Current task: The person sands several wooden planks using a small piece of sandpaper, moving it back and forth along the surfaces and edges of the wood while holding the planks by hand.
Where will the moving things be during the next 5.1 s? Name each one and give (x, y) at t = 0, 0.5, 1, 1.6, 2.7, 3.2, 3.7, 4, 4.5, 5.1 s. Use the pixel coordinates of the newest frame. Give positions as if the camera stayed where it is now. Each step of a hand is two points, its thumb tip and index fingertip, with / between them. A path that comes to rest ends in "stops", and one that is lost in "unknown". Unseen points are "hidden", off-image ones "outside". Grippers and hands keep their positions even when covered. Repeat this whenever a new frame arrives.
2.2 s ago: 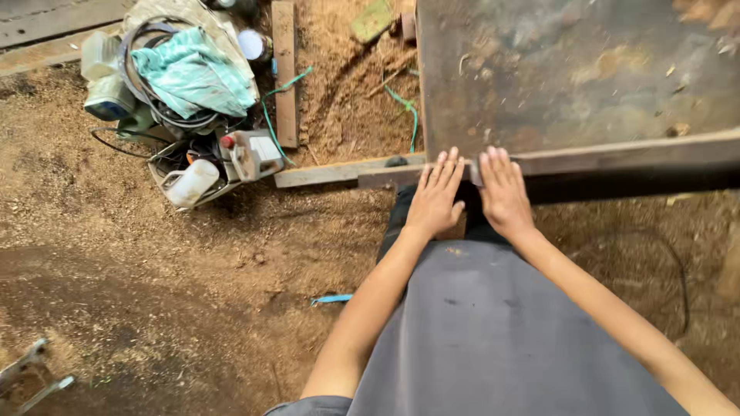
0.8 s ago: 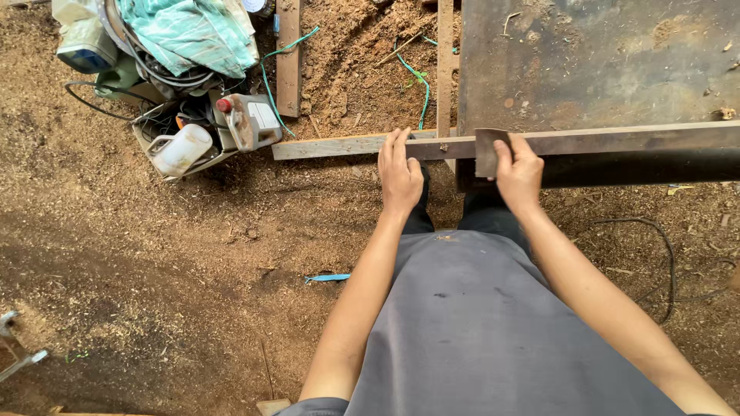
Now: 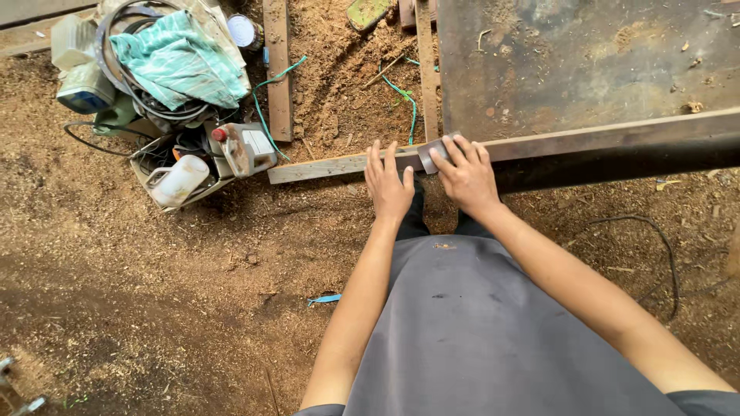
long reddish-brown wooden plank: (619, 135) (634, 135) (634, 134) (630, 132) (628, 141) (634, 133) (641, 141) (629, 143) (623, 143) (637, 139)
small piece of sandpaper: (434, 156) (448, 146) (463, 147) (444, 158) (473, 145) (468, 149) (467, 161) (545, 155) (559, 154) (586, 142)
left hand: (411, 170)/(394, 144) (415, 173)/(406, 141) (432, 179)/(429, 147) (428, 171)/(430, 143) (409, 188)/(389, 150) (415, 184)/(407, 144) (450, 186)/(451, 144) (462, 192)/(465, 146) (499, 187)/(509, 137) (526, 181)/(539, 132)
right hand: (442, 171)/(435, 152) (439, 166)/(431, 150) (463, 160)/(455, 148) (462, 169)/(454, 157) (457, 167)/(453, 144) (456, 174)/(445, 151) (471, 179)/(464, 156) (526, 168)/(529, 144) (551, 170)/(548, 146) (586, 161)/(576, 141)

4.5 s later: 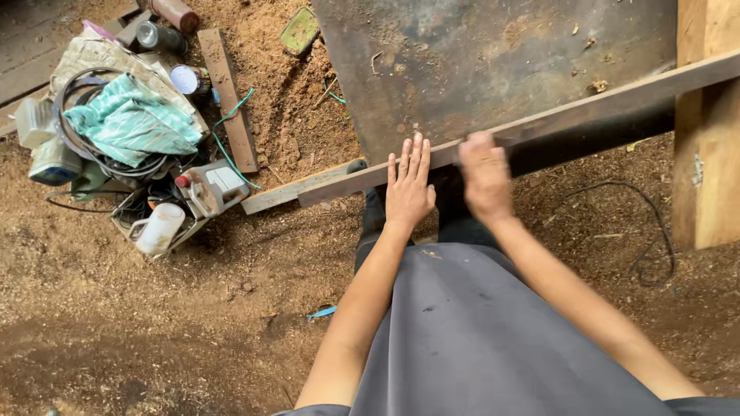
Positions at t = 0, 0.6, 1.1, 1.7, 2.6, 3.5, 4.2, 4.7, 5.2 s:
long reddish-brown wooden plank: (532, 127) (550, 119) (550, 117) (550, 117) (532, 118) (530, 122) (510, 138) (505, 135) (496, 143)
small piece of sandpaper: (474, 148) (498, 132) (572, 101) (507, 130) (593, 92) (632, 96) (589, 113) (625, 86) (610, 115)
left hand: (429, 188)/(423, 141) (455, 178)/(451, 130) (470, 181)/(479, 130) (474, 180)/(482, 126) (543, 159)/(543, 104) (555, 159)/(553, 104) (553, 159)/(558, 100) (559, 147)/(560, 90) (558, 135)/(568, 97)
right hand: (471, 164)/(461, 143) (502, 150)/(488, 133) (558, 121)/(552, 99) (511, 147)/(508, 124) (584, 127)/(573, 108) (644, 115)/(627, 82) (586, 132)/(584, 86) (616, 110)/(618, 66) (615, 135)/(609, 87)

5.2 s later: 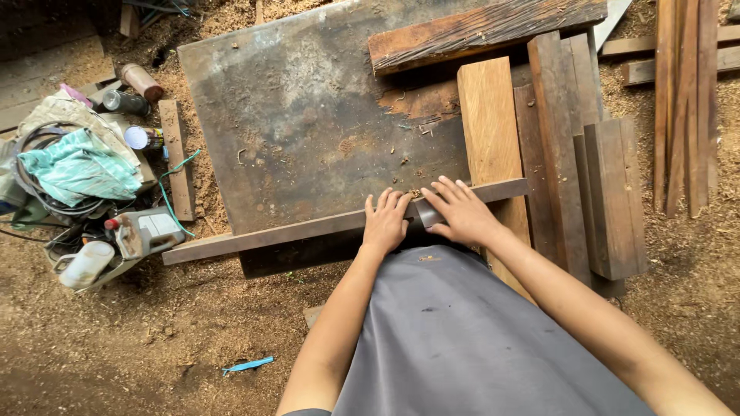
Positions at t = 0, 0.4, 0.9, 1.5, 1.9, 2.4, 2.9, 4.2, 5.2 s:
small piece of sandpaper: (428, 211) (417, 208) (417, 207) (418, 205) (436, 199) (435, 203) (438, 205) (454, 194) (448, 195)
left hand: (403, 221)/(408, 193) (400, 220)/(407, 196) (403, 212)/(402, 188) (405, 223)/(410, 196) (404, 224)/(410, 199) (409, 225)/(411, 193) (422, 226)/(422, 199) (418, 218)/(418, 196) (421, 216)/(420, 191)
right hand: (434, 228)/(425, 190) (409, 225)/(417, 189) (427, 190)/(427, 176) (422, 213)/(421, 193) (431, 214)/(431, 196) (440, 220)/(427, 186) (444, 222)/(433, 187) (459, 213)/(446, 176) (453, 214)/(445, 178)

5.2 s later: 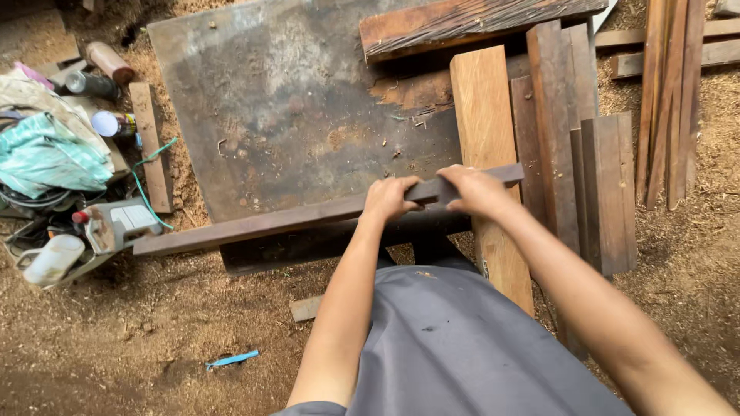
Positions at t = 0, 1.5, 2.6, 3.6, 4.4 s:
small piece of sandpaper: (447, 188) (445, 176) (479, 178) (495, 181) (478, 164)
left hand: (420, 209)/(419, 184) (397, 215)/(402, 165) (390, 215)/(399, 175) (407, 223)/(416, 177) (377, 243)/(367, 203)
right hand: (453, 208)/(444, 171) (436, 173)/(440, 173) (454, 179)/(457, 177) (482, 179)/(484, 181) (465, 166)/(469, 164)

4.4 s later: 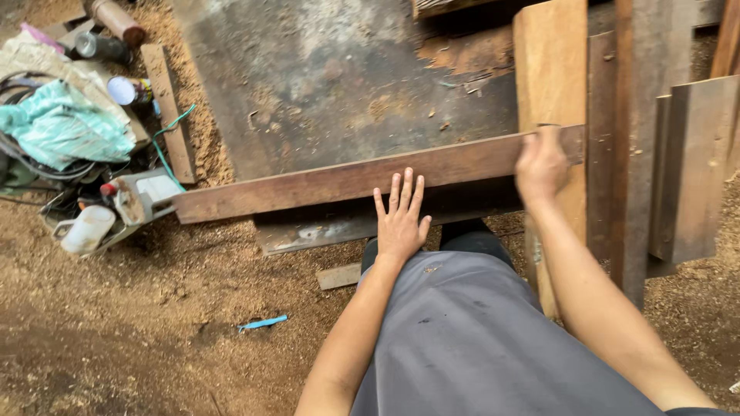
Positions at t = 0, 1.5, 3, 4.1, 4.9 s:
long reddish-brown wooden plank: (384, 174) (390, 163) (408, 166) (407, 164) (387, 172)
small piece of sandpaper: (546, 131) (410, 167) (423, 148) (394, 152) (278, 197)
left hand: (428, 218)/(420, 176) (411, 195)/(381, 160) (374, 217)/(369, 174) (344, 211)/(332, 178) (302, 220)/(265, 203)
right hand: (530, 133)/(534, 131) (418, 174)/(409, 167) (414, 162)/(415, 150) (377, 166)/(380, 156) (286, 202)/(274, 196)

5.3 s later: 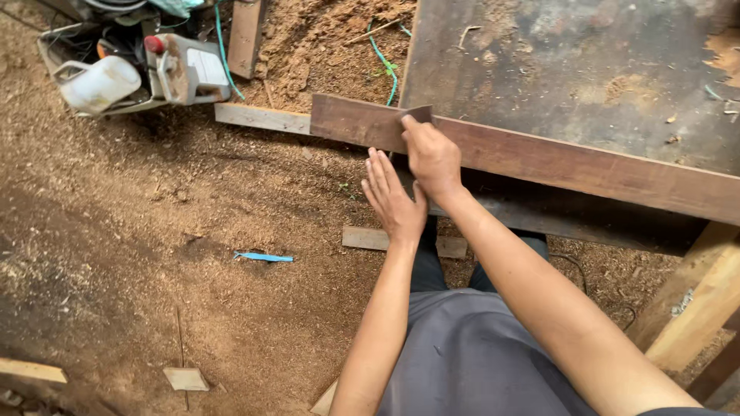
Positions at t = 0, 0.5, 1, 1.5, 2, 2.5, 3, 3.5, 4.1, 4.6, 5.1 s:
long reddish-brown wooden plank: (549, 161) (549, 160) (568, 185) (578, 176) (586, 175) (592, 174) (583, 170) (545, 164) (550, 162) (558, 165) (580, 177)
small piece of sandpaper: (416, 117) (462, 110) (475, 169) (503, 159) (514, 163) (557, 163) (514, 151) (390, 125) (358, 112) (411, 116) (468, 152)
left hand: (416, 183)/(376, 154) (411, 181)/(379, 146) (454, 204)/(458, 151) (462, 223)/(479, 175) (484, 215)/(496, 167) (488, 210)/(494, 162) (440, 197)/(436, 150) (368, 188)/(356, 144) (359, 180)/(329, 143) (353, 180)/(326, 142) (404, 185)/(408, 135)
right hand: (402, 143)/(395, 128) (444, 124)/(447, 110) (459, 182)/(464, 158) (488, 172)/(497, 154) (500, 177)/(510, 165) (551, 158)/(559, 151) (505, 151)/(512, 147) (389, 146)/(383, 136) (356, 133)/(350, 116) (395, 130)/(398, 116) (456, 160)/(465, 149)

